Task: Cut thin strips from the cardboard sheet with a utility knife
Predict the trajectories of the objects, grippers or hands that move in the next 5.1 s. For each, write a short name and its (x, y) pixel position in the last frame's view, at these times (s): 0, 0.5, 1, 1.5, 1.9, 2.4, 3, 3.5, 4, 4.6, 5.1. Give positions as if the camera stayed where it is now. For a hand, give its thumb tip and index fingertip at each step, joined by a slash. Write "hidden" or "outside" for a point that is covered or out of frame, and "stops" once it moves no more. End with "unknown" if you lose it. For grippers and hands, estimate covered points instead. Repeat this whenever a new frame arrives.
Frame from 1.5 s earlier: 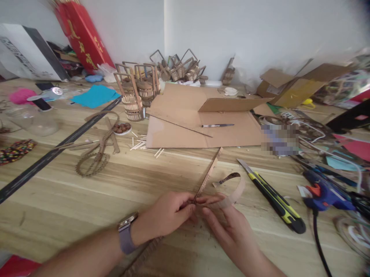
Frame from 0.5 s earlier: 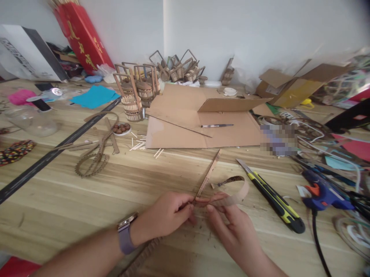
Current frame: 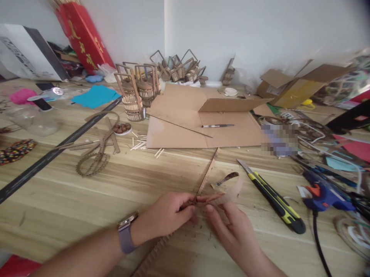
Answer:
right hand: (208, 206)/(202, 201) (202, 210)/(198, 211) (206, 208)/(201, 205) (204, 210)/(198, 209) (205, 209)/(200, 207) (206, 209)/(201, 207) (203, 210)/(200, 210) (206, 209)/(203, 208) (207, 208)/(203, 207) (203, 211)/(200, 210) (206, 209)/(202, 207)

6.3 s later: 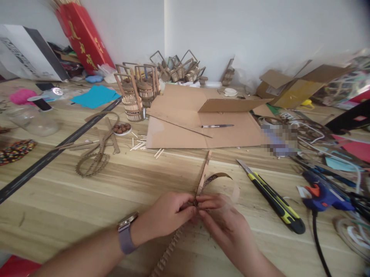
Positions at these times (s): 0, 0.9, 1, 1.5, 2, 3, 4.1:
left hand: (197, 209)/(202, 213) (195, 210)/(196, 222) (196, 210)/(198, 219) (198, 209)/(200, 215) (196, 209)/(197, 219) (198, 209)/(201, 216) (199, 208)/(203, 213)
right hand: (202, 211)/(199, 211) (208, 205)/(204, 208) (208, 205)/(204, 207) (203, 210)/(200, 211) (207, 206)/(203, 207) stops

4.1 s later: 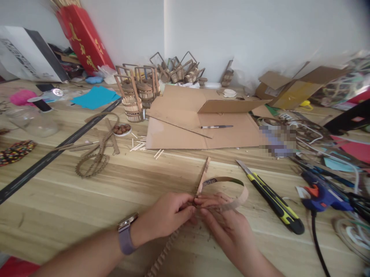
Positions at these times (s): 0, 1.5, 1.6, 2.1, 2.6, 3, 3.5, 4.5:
thin corrugated cardboard strip with peeling liner: (195, 201) (195, 202) (195, 202) (196, 202) (197, 201) (196, 199) (191, 192) (190, 188)
black and yellow utility knife: (272, 199) (272, 199) (272, 199) (272, 199) (272, 199) (272, 199) (271, 195) (236, 218)
left hand: (198, 209)/(202, 214) (195, 209)/(198, 218) (196, 209)/(198, 219) (197, 209)/(196, 224) (199, 212)/(200, 217) (199, 205)/(197, 212) (197, 195)/(195, 200) (194, 188)/(196, 197)
right hand: (204, 208)/(200, 209) (206, 206)/(200, 207) (206, 207)/(201, 207) (208, 204)/(204, 206) (210, 202)/(206, 204) (211, 198)/(206, 202) (251, 182)/(258, 177) (212, 208)/(200, 189)

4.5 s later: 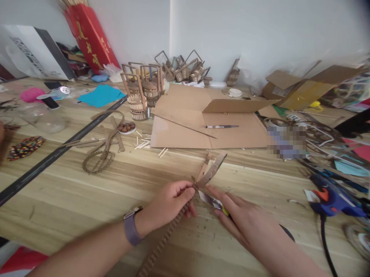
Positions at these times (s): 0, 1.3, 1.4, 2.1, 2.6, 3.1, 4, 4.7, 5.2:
black and yellow utility knife: (243, 219) (243, 219) (243, 218) (240, 223) (238, 226) (233, 223) (235, 226) (237, 224) (274, 218)
left hand: (199, 187)/(201, 196) (199, 190)/(203, 197) (199, 190)/(203, 197) (199, 192)/(201, 201) (201, 195)/(202, 208) (200, 193)/(205, 202) (201, 194)/(201, 206) (201, 193)/(203, 204) (201, 195)/(196, 205)
right hand: (217, 208)/(205, 188) (218, 210)/(202, 191) (218, 209)/(202, 191) (218, 212)/(200, 189) (216, 212)/(201, 186) (214, 208)/(198, 187) (212, 211)/(198, 190) (214, 207)/(199, 190) (244, 196)/(246, 194)

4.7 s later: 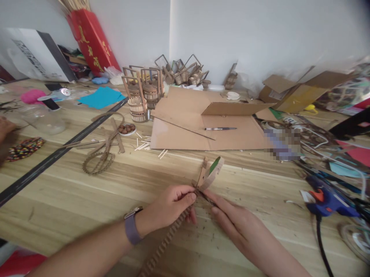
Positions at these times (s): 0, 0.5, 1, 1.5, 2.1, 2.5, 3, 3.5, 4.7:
thin corrugated cardboard strip with peeling liner: (197, 191) (197, 192) (201, 202) stops
black and yellow utility knife: (235, 223) (272, 219) (276, 227) stops
left hand: (200, 194)/(202, 205) (200, 195)/(196, 205) (201, 207)/(200, 216) (204, 210)/(202, 220) (205, 210)/(205, 213) (204, 207)/(209, 206) (199, 207)/(205, 211) (199, 206)/(202, 214) (201, 206)/(200, 215)
right hand: (213, 208)/(198, 191) (242, 197)/(244, 195) (206, 204)/(202, 201) (207, 206)/(204, 211) (210, 207)/(206, 207) (207, 210)/(203, 208) (206, 208)/(202, 208) (207, 207)/(205, 207) (209, 207)/(203, 205)

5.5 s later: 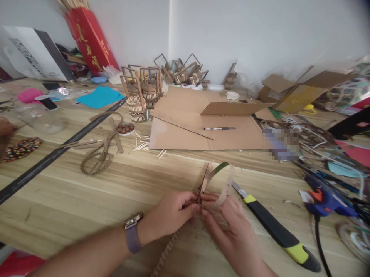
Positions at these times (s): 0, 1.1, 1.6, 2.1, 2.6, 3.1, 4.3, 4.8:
left hand: (201, 206)/(200, 214) (201, 207)/(201, 215) (204, 210)/(203, 214) (201, 207)/(197, 219) (203, 208)/(207, 208) (202, 209)/(205, 215) (203, 206)/(205, 211) (201, 207)/(201, 220)

